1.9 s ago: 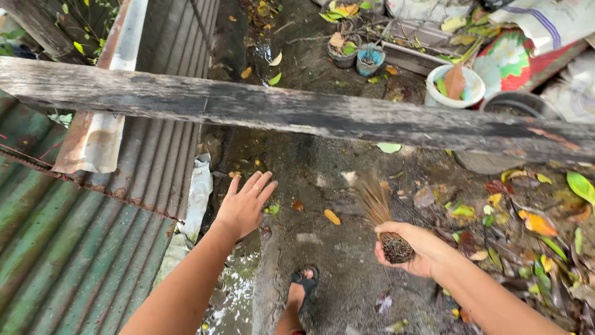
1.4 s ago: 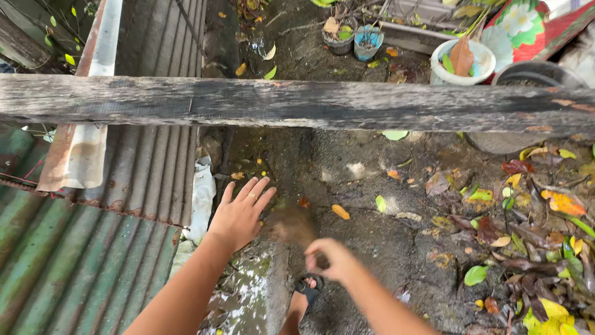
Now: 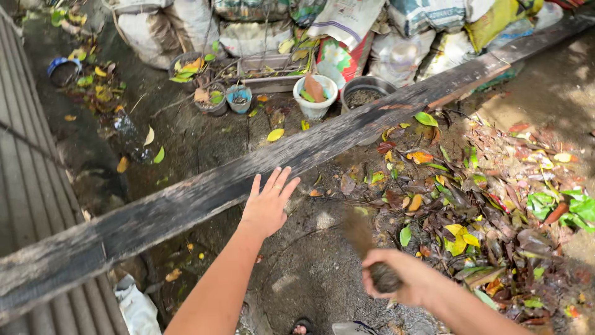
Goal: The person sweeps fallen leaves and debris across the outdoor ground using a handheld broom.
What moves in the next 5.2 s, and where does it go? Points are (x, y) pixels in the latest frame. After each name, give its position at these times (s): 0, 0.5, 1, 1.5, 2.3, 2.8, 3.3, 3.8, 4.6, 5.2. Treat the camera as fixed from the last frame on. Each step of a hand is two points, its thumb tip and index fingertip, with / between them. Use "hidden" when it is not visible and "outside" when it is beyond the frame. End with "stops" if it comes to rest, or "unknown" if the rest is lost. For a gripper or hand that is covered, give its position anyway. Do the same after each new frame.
brown stick broom: (368, 249) (366, 227) (404, 213) (438, 190) (387, 159) (459, 169) (412, 169) (459, 170) (415, 162) (452, 169)
left hand: (283, 215)/(297, 177) (311, 204)/(329, 170) (362, 181)/(379, 148) (387, 169)/(409, 139) (381, 141)/(403, 117) (391, 139)/(412, 114) (378, 142)/(394, 117) (390, 133)/(410, 108) (381, 125)/(401, 102) (375, 131)/(397, 109)
right hand: (367, 260)/(371, 263) (393, 235)/(392, 237) (401, 219)/(402, 222) (463, 206)/(462, 208) (394, 165)/(391, 165) (451, 190)/(454, 195) (451, 185)/(445, 186) (475, 180)/(473, 185) (437, 174)/(432, 182) (447, 181)/(450, 185)

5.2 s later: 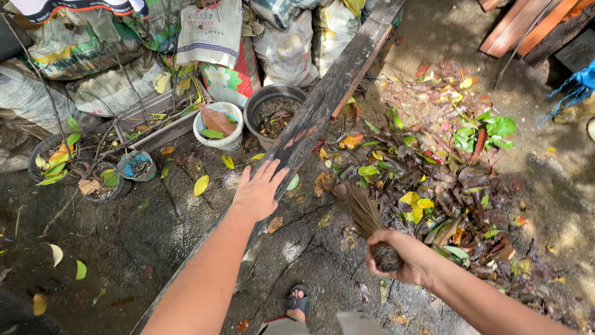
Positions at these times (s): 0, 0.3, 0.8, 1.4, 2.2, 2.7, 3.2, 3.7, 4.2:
brown stick broom: (368, 223) (294, 252) (355, 197) (305, 207) (330, 193) (440, 164) (386, 118) (463, 93) (413, 83)
left hand: (272, 205)/(284, 169) (280, 210)/(293, 174) (287, 203)/(299, 169) (296, 185)/(317, 149) (337, 156)/(360, 122) (370, 131)/(395, 95) (376, 94)/(399, 62) (380, 50)/(402, 27) (411, 53)/(432, 27)
right hand: (369, 241)/(373, 243) (320, 253)/(320, 259) (381, 197)/(377, 200) (329, 205)/(329, 206) (350, 194)/(347, 189) (459, 174)/(457, 176) (407, 124)/(407, 127) (481, 109)/(481, 114) (424, 93)/(422, 97)

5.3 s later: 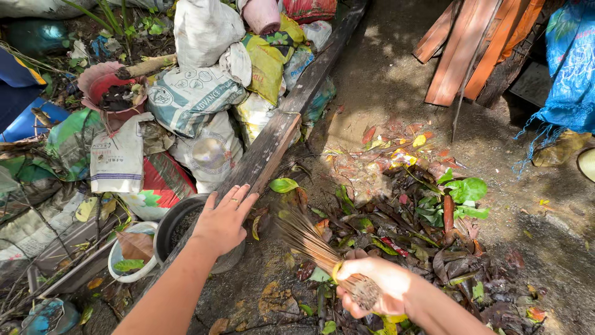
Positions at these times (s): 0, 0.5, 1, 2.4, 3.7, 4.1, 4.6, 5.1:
brown stick broom: (318, 251) (304, 233) (282, 244) (307, 266) (308, 215) (307, 221) (344, 174) (298, 154)
left hand: (240, 232)/(253, 194) (233, 257)/(237, 222) (222, 257)/(216, 227) (224, 227)/(231, 190) (243, 206)/(260, 170) (244, 172)/(256, 137) (264, 135)/(282, 106) (287, 118)/(303, 89)
right hand: (339, 275)/(342, 268) (338, 242)/(337, 245) (309, 257)/(309, 260) (315, 289)/(317, 296) (332, 243)/(333, 243) (324, 254)/(325, 258) (374, 190)/(373, 194) (307, 160)/(309, 163)

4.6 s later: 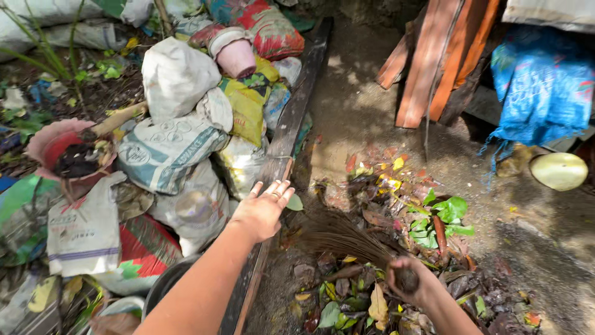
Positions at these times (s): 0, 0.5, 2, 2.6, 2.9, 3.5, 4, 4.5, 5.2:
brown stick broom: (358, 244) (306, 229) (368, 176) (324, 211) (371, 200) (330, 216) (336, 211) (352, 208) (352, 210)
left hand: (275, 224)/(290, 188) (294, 197)/(306, 163) (296, 167)/(300, 139) (305, 183)/(312, 159) (292, 194)/(296, 177) (304, 201)/(309, 182) (309, 213)/(308, 182) (367, 237)/(374, 225) (379, 247)/(381, 232)
right hand: (395, 262)/(393, 264) (318, 236)/(320, 238) (393, 172)/(380, 175) (342, 225)/(333, 222) (402, 193)/(381, 197) (348, 215)/(349, 218) (352, 218)/(355, 223) (368, 227)/(368, 230) (384, 226)/(382, 231)

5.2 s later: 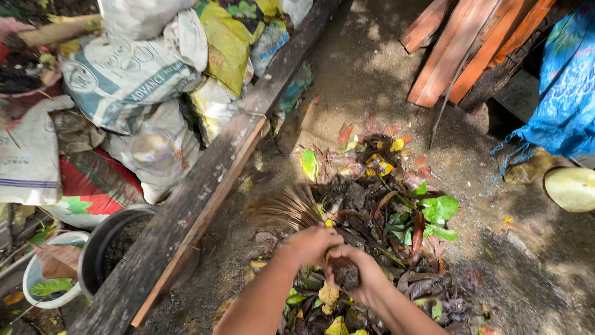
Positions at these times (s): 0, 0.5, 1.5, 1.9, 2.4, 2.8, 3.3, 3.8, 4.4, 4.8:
brown stick broom: (305, 216) (255, 271) outside outside hidden outside hidden outside hidden hidden
left hand: (326, 266)/(335, 248) (294, 303)/(299, 287) outside outside outside outside unknown
right hand: (333, 250)/(331, 254) (315, 281)/(311, 290) outside outside unknown

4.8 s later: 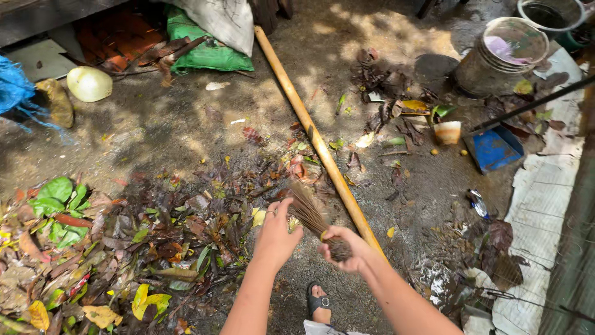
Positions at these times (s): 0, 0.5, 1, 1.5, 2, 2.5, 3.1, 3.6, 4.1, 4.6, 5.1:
brown stick broom: (313, 220) (334, 214) (288, 190) (278, 174) (297, 167) (289, 159) (274, 162) (281, 167) (308, 159) (281, 164) (282, 164)
left hand: (299, 230)/(290, 200) (287, 201)/(277, 172) (275, 164)/(264, 140) (258, 142)/(248, 121) (263, 126)/(257, 105) (268, 120)/(263, 99) (265, 125)/(263, 105) (266, 131)/(265, 112) (282, 122)/(279, 104) (268, 128)/(267, 110) (265, 124)/(264, 106)
right hand: (325, 235)/(326, 237) (332, 226)/(332, 231) (316, 203)/(310, 202) (290, 186)/(291, 188) (300, 177)/(303, 181) (313, 166)/(311, 177) (284, 173)/(283, 177) (277, 185)/(280, 188) (326, 165)/(326, 174) (293, 173)/(290, 171) (281, 176)/(284, 173)

